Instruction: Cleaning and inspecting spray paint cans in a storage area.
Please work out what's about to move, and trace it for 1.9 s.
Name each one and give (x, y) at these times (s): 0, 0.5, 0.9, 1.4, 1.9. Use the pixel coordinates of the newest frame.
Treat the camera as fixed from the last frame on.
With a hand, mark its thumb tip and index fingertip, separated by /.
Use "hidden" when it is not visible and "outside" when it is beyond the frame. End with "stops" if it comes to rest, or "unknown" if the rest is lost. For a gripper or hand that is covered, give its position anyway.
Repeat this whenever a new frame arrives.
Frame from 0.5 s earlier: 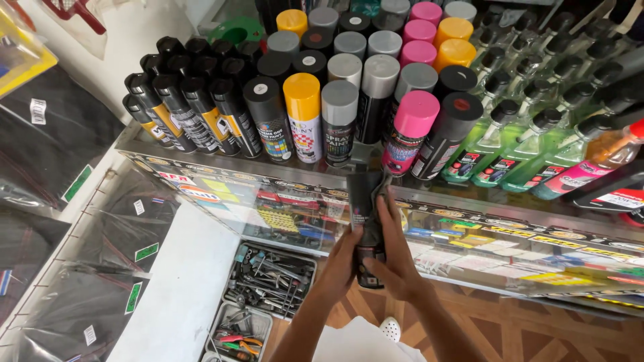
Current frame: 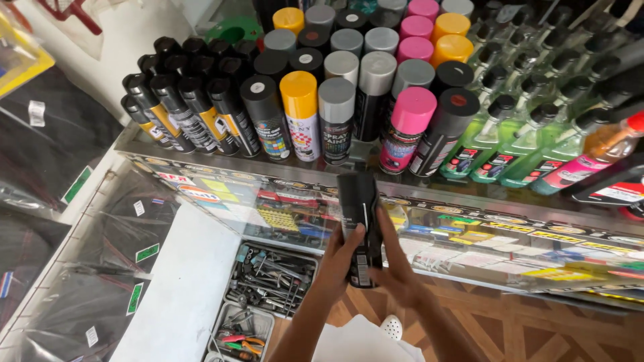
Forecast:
black spray paint can: (360, 229) (357, 229) (334, 218) (341, 218) (341, 225)
dark gray cleaning rag: (377, 215) (376, 245) (374, 272) (380, 272) (397, 268)
left hand: (360, 229)/(362, 221) (356, 227)/(359, 220) (345, 220)/(331, 201) (354, 225)/(345, 202) (348, 226)/(336, 204)
right hand: (369, 271)/(377, 214) (373, 291)/(375, 229) (392, 298)/(369, 240) (390, 288)/(372, 244) (387, 275)/(386, 250)

